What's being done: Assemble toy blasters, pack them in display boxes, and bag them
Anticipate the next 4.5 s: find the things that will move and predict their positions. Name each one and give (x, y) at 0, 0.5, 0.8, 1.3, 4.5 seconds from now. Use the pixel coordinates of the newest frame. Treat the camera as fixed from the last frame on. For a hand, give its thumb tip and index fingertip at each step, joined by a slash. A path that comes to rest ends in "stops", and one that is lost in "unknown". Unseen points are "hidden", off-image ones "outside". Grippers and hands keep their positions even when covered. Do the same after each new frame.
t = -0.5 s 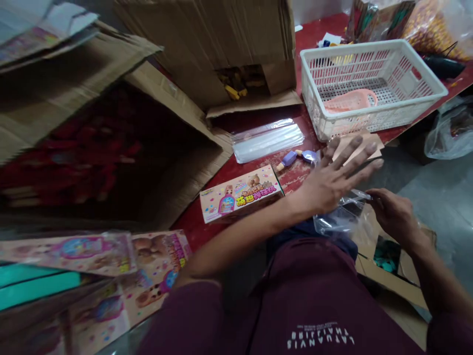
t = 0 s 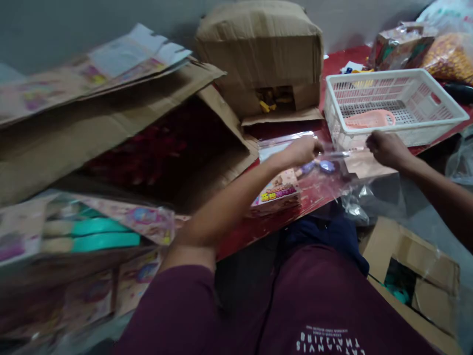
clear plastic bag: (358, 187) (251, 127) (260, 141) (259, 165) (274, 189)
right hand: (373, 138)/(372, 145) (288, 152)/(287, 153) (287, 163)/(285, 167) (298, 176)/(293, 175) unknown

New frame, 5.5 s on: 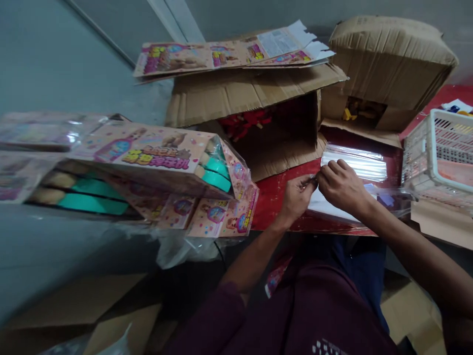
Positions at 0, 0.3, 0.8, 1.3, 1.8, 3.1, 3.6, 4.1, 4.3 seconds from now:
clear plastic bag: (362, 204) (370, 203) (371, 200) (346, 196) (338, 195) (348, 205) (340, 209) (350, 202) (345, 198)
filled pink display box: (334, 205) (334, 205) (334, 205) (334, 205) (334, 205) (334, 205) (334, 205) (334, 205) (343, 197)
thin adhesive backing strip: hidden hidden (321, 176) (387, 138) hidden hidden hidden hidden hidden
left hand: (320, 178)/(323, 185) (324, 174)/(327, 176) (328, 174)/(327, 179) (306, 167)/(310, 169) (303, 163)/(311, 165) (285, 186)/(296, 197) (304, 216)/(296, 205) (315, 216)/(313, 198) (329, 212)/(333, 199)
right hand: (320, 177)/(320, 181) (332, 165)/(330, 171) (326, 177)/(321, 179) (435, 93)/(417, 99) outside (412, 228)/(402, 221) (380, 232)/(379, 228) (386, 234)/(391, 225) (347, 213)/(345, 202)

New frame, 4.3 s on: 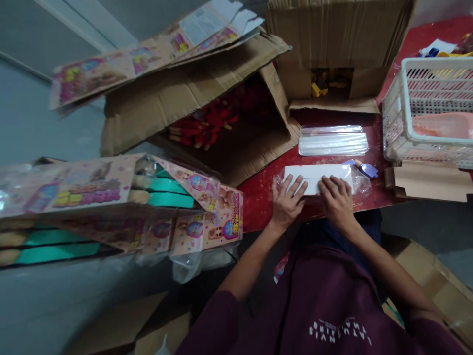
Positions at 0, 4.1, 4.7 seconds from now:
empty display box with tall grey back: hidden outside (413, 255)
left hand: (308, 198)/(308, 184) outside (425, 231)/(428, 233)

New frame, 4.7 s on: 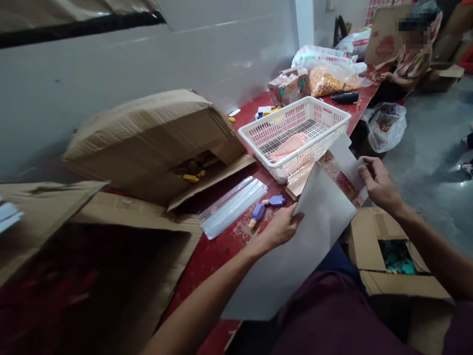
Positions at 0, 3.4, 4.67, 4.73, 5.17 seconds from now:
empty display box with tall grey back: (307, 237) hidden hidden hidden (178, 203)

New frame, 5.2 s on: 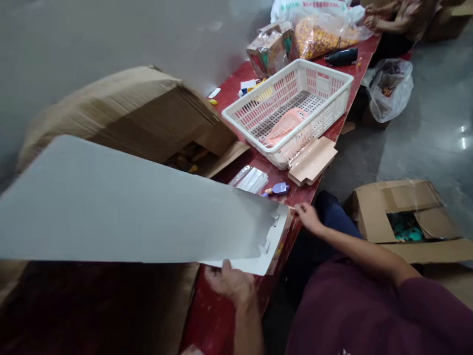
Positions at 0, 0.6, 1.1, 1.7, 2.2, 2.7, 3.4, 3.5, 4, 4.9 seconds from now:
empty display box with tall grey back: (159, 212) (147, 232) (111, 235) stops
brown cardboard insert: (313, 160) (316, 161) (297, 201) (299, 231) (322, 245) (322, 253) (295, 214) (291, 221) (273, 236) (252, 243)
left hand: (230, 257)/(214, 256) (226, 260)/(208, 266) (272, 229)/(268, 228) (278, 234)/(276, 227) (324, 244)/(311, 231) (333, 238)/(329, 236) (286, 216)/(280, 210) (282, 217)/(280, 210) (253, 256)/(236, 250) (244, 255)/(238, 253)
right hand: (301, 194)/(301, 198) (322, 168)/(323, 174) (309, 220)/(313, 218) (317, 218)/(317, 214) (325, 234)/(321, 231) (336, 226)/(325, 214) (328, 224)/(332, 210) (323, 228)/(326, 216) (302, 222)/(289, 211) (266, 219)/(260, 217)

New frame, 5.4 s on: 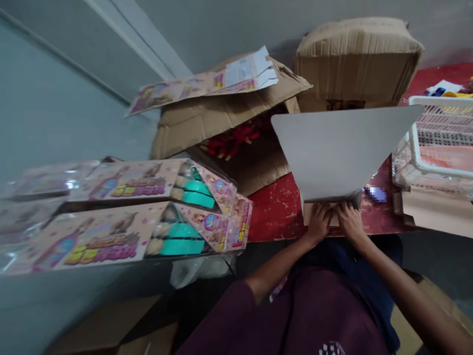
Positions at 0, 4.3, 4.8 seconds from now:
empty display box with tall grey back: (336, 163) (360, 168) (364, 148)
brown cardboard insert: (330, 213) (346, 202) (346, 202)
right hand: (340, 211)/(337, 206) (347, 208)/(349, 202) (371, 210)/(381, 202)

